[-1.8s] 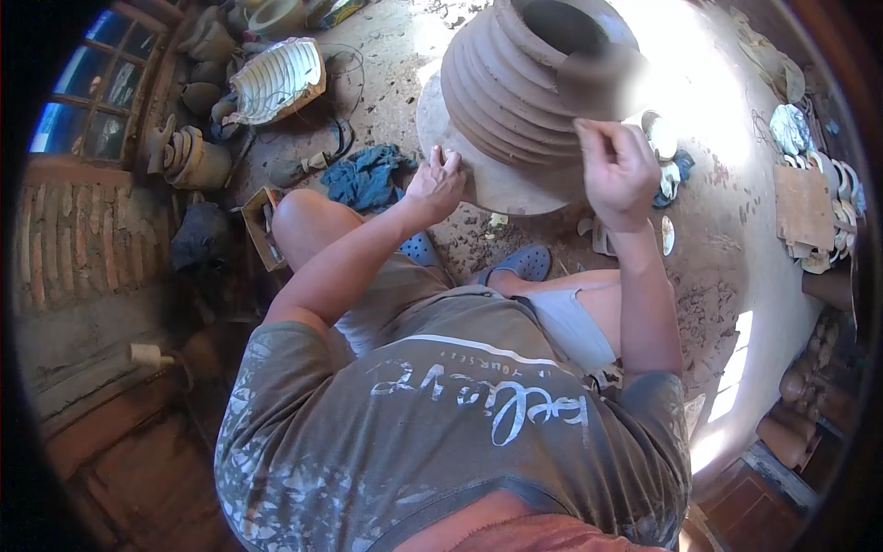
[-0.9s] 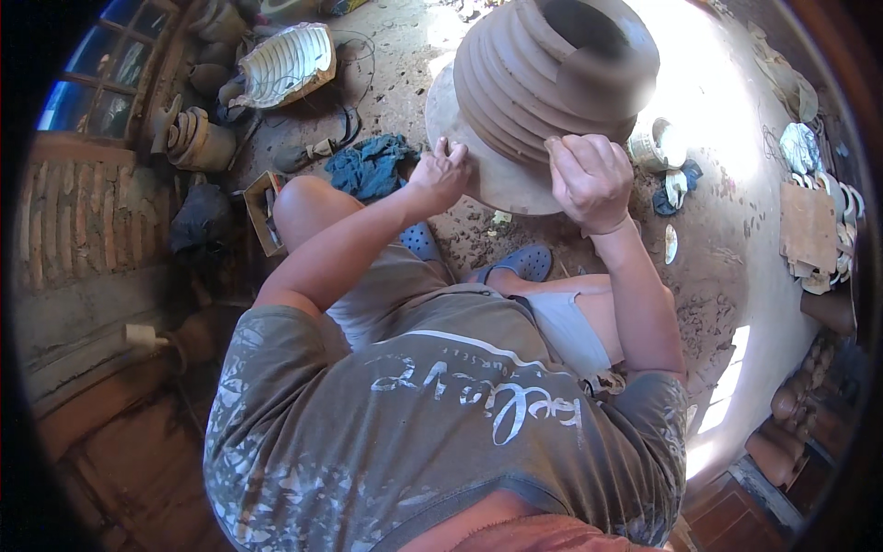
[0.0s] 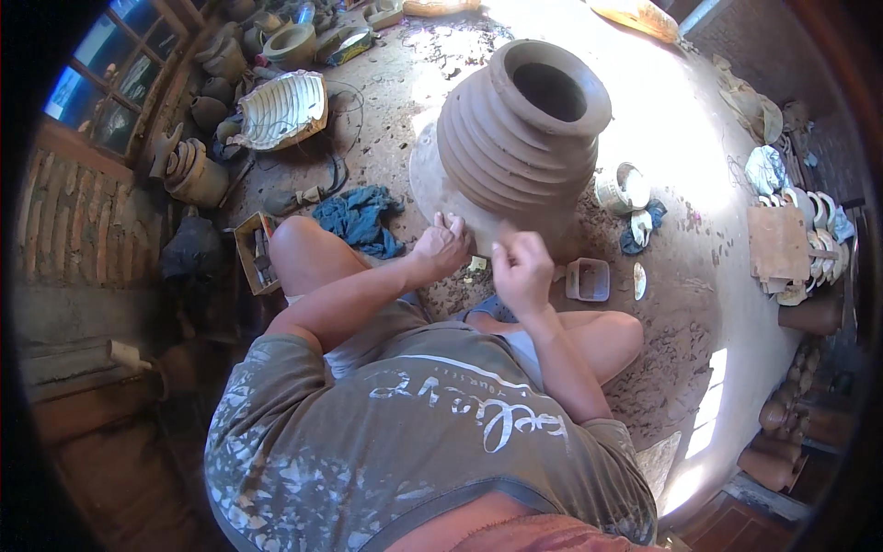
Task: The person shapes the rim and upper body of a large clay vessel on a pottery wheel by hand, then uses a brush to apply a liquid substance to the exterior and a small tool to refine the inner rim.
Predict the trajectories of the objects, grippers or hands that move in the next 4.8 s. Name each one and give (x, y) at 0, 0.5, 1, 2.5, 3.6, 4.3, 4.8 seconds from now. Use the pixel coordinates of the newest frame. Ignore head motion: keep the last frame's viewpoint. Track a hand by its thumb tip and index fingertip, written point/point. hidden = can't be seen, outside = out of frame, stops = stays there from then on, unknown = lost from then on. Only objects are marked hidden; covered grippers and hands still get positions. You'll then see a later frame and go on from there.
small lump of clay: hidden hidden hidden (437, 30) (531, 40) (524, 38) (516, 51)
left hand: (461, 254)/(459, 234) (488, 280)/(476, 256) (501, 243)/(499, 291) (465, 45)/(445, 29) (548, 66)/(532, 51) (550, 53)/(525, 35) (548, 49)/(521, 47)
right hand: (501, 244)/(514, 218) (517, 243)/(522, 242) (501, 283)/(500, 264) (545, 265)/(547, 252) (546, 122)/(548, 118) (588, 162)/(599, 118) (519, 184)/(554, 120)

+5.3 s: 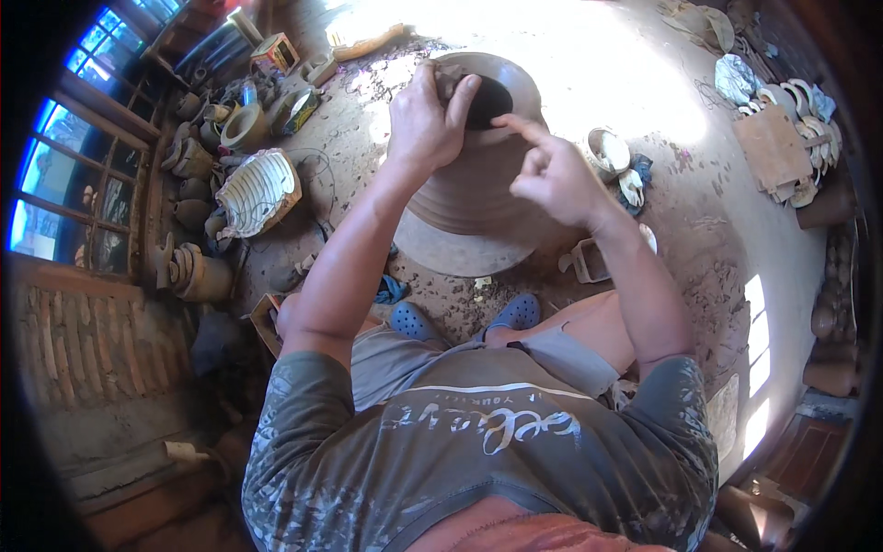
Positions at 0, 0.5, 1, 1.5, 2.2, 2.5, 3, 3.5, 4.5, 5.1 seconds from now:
small lump of clay: (447, 80) (438, 82) (430, 53) (440, 55) (429, 71) (444, 86) (479, 92) (456, 89) (421, 57) (439, 58)
left hand: (480, 82)/(445, 76) (475, 95)/(439, 72) (442, 54)/(408, 44) (454, 68)/(444, 53) (451, 92)/(440, 71) (467, 96)/(448, 78) (495, 98)/(466, 87) (478, 101)/(460, 85) (439, 62)/(414, 56) (455, 65)/(444, 61)
right hand: (524, 183)/(498, 130) (517, 184)/(515, 171) (483, 166)/(479, 159) (481, 160)/(476, 154) (557, 115)/(563, 107) (544, 112)/(545, 100) (527, 145)/(534, 140) (547, 114)/(551, 121) (524, 170)/(525, 164) (457, 147)/(455, 141)

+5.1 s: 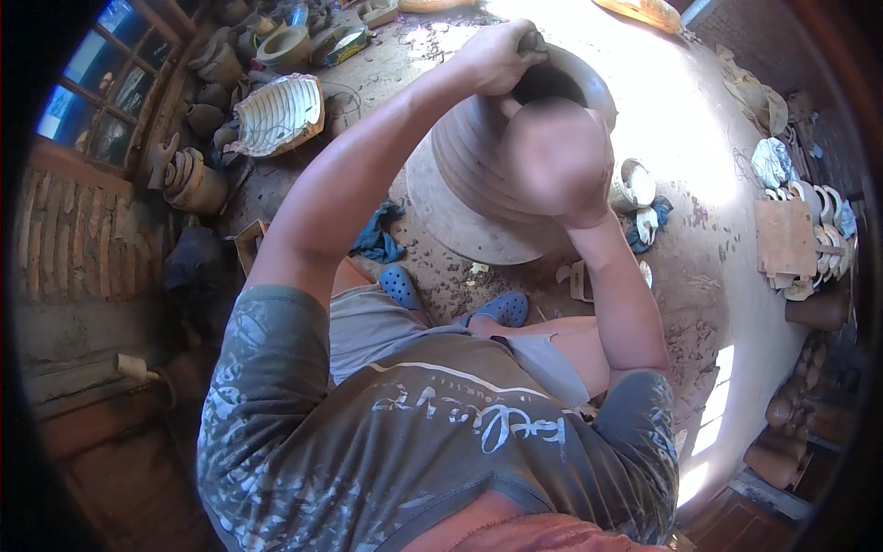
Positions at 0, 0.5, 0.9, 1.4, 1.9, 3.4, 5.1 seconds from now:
large ribbed clay vessel: (519, 131) (522, 133) (528, 135) (551, 139) (546, 145) (552, 148) (524, 131)
round pottery wheel: (491, 193) (494, 195) (495, 193) (503, 192) (505, 193) (509, 197) (496, 187)
small lump of clay: (531, 43) (539, 45) (526, 48) (507, 41) (523, 59) (523, 59) hidden
left hand: (545, 56)/(534, 47) (556, 62)/(549, 47) (546, 59)/(524, 35) (536, 42)/(517, 35) (537, 76)/(532, 58) (538, 72)/(519, 49) (543, 252)/(529, 279)
right hand: (528, 134)/(530, 128) (588, 150)/(593, 143) (570, 180)/(600, 123) (481, 191)/(505, 142) (611, 137)/(598, 136) (550, 156)/(554, 151) (536, 273)/(540, 243)

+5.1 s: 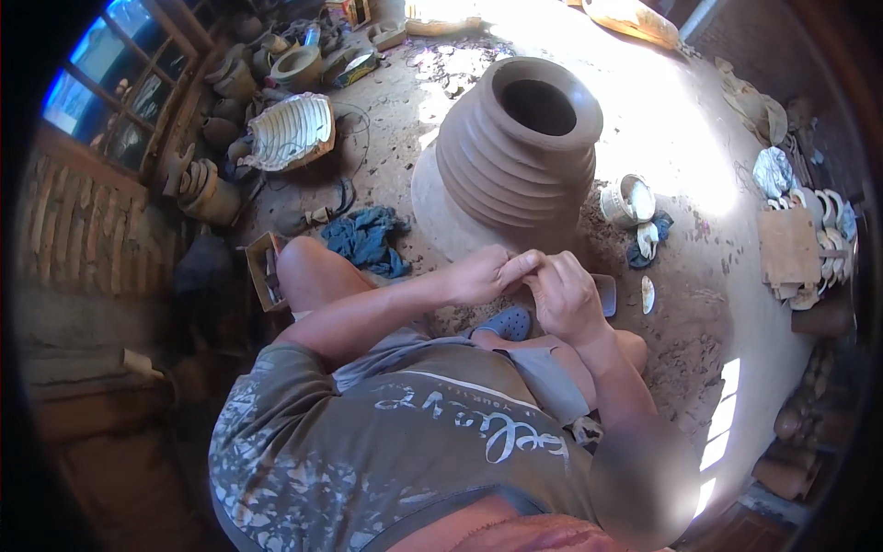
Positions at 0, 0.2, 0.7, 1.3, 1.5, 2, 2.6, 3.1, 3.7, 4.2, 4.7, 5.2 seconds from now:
large ribbed clay vessel: (519, 144) (519, 144) (526, 146) (516, 146) (517, 146) (514, 147) (521, 148) (522, 144) (547, 153) (547, 156) (536, 153) (556, 148)
round pottery wheel: (494, 199) (494, 199) (501, 204) (495, 207) (495, 207) (492, 207) (495, 207) (513, 203) (521, 208) (531, 213) (520, 210) (528, 208)
small lump of clay: hidden hidden (476, 82) (509, 66) (518, 54) (539, 60) (549, 70) (524, 74) (528, 89) (523, 83) (525, 86) (521, 138)
left hand: (537, 257)/(526, 286) (542, 252)/(530, 282) (497, 82)/(475, 76) (526, 69)/(502, 64) (533, 57)/(505, 55) (554, 77)/(539, 63) (566, 81)/(553, 69) (545, 83)/(521, 65) (547, 97)/(524, 71) (544, 100)/(527, 73) (545, 98)/(526, 69) (548, 163)/(529, 137)
right hand: (531, 279)/(535, 249) (534, 271)/(536, 258) (569, 231)/(570, 228) (547, 169)/(549, 166) (526, 158)/(528, 157) (528, 155)/(528, 151) (616, 161)/(628, 160) (596, 143)/(594, 131) (502, 177)/(511, 182) (594, 159)/(598, 173) (587, 148)/(587, 143) (536, 209)/(557, 219)

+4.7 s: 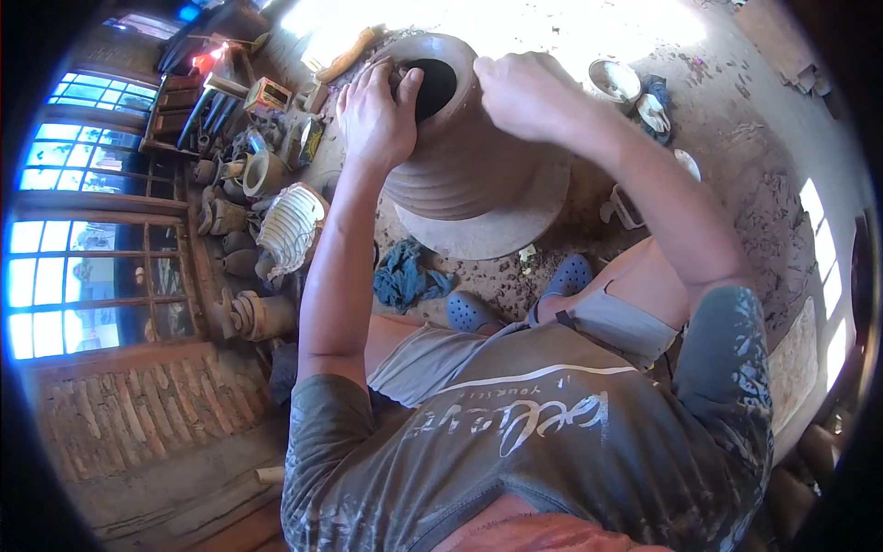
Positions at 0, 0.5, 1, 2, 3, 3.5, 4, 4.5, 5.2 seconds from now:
large ribbed clay vessel: (453, 127) (438, 123) (438, 123) (423, 135) (416, 135) (422, 130) (429, 129) (430, 128) (455, 124)
round pottery wheel: (479, 188) (465, 192) (465, 192) (457, 196) (454, 197) (448, 194) (456, 189) (452, 192) (490, 176)
small lump of clay: (397, 77) (410, 135) (483, 183) (367, 79) (379, 58) (374, 69) (396, 80) (397, 90) (382, 97)
left hand: (418, 74)/(389, 61) (447, 139)/(421, 126) (502, 184)/(503, 189) (381, 71)/(353, 69) (397, 64)/(379, 50) (396, 70)/(382, 57) (417, 74)/(386, 78) (418, 84)/(409, 76) (405, 96)/(393, 92)
right hand: (494, 85)/(494, 77) (466, 191)/(499, 182) (505, 196)/(501, 168) (478, 131)/(476, 117) (446, 130)/(437, 126) (522, 78)/(520, 61) (520, 133)/(484, 58) (493, 168)/(474, 83) (498, 117)/(491, 120)

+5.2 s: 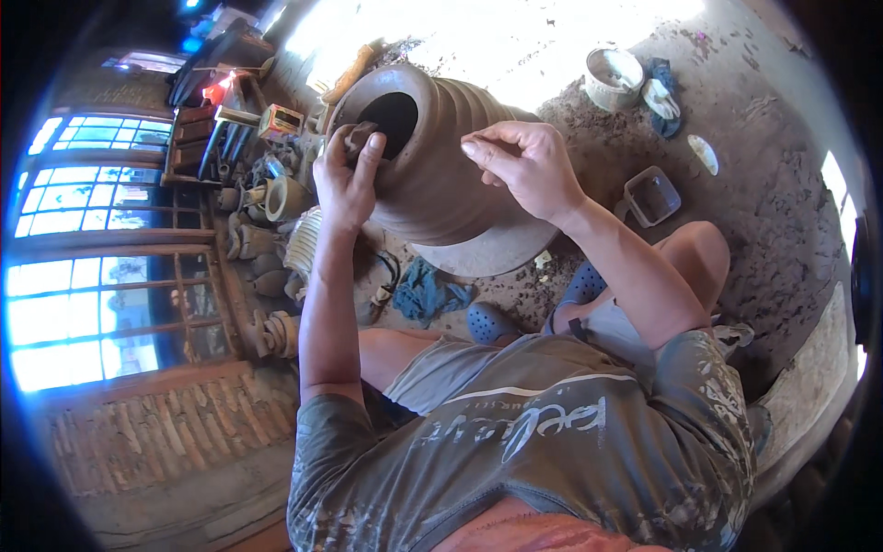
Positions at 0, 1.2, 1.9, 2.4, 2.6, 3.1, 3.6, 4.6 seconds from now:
round pottery wheel: (476, 201) (500, 189) (498, 196) (491, 197) (491, 198) (491, 193) (483, 200) (473, 206)
small lump of clay: (359, 138) (352, 130) (358, 130) (361, 127) (364, 126) (364, 124) (375, 117) (375, 119)
left hand: (379, 135)/(371, 129) (377, 121)/(366, 124) (384, 122)/(371, 128) (386, 123)/(371, 124) (388, 121)/(371, 125) (389, 113)/(366, 123) (399, 105)/(371, 121) (399, 109)/(377, 125)
right hand: (469, 145)/(466, 146) (413, 192)/(433, 126) (444, 173)/(439, 164) (442, 106)/(436, 103) (443, 110)/(437, 103) (421, 221)/(413, 176) (452, 96)/(456, 92) (458, 117)/(453, 97)

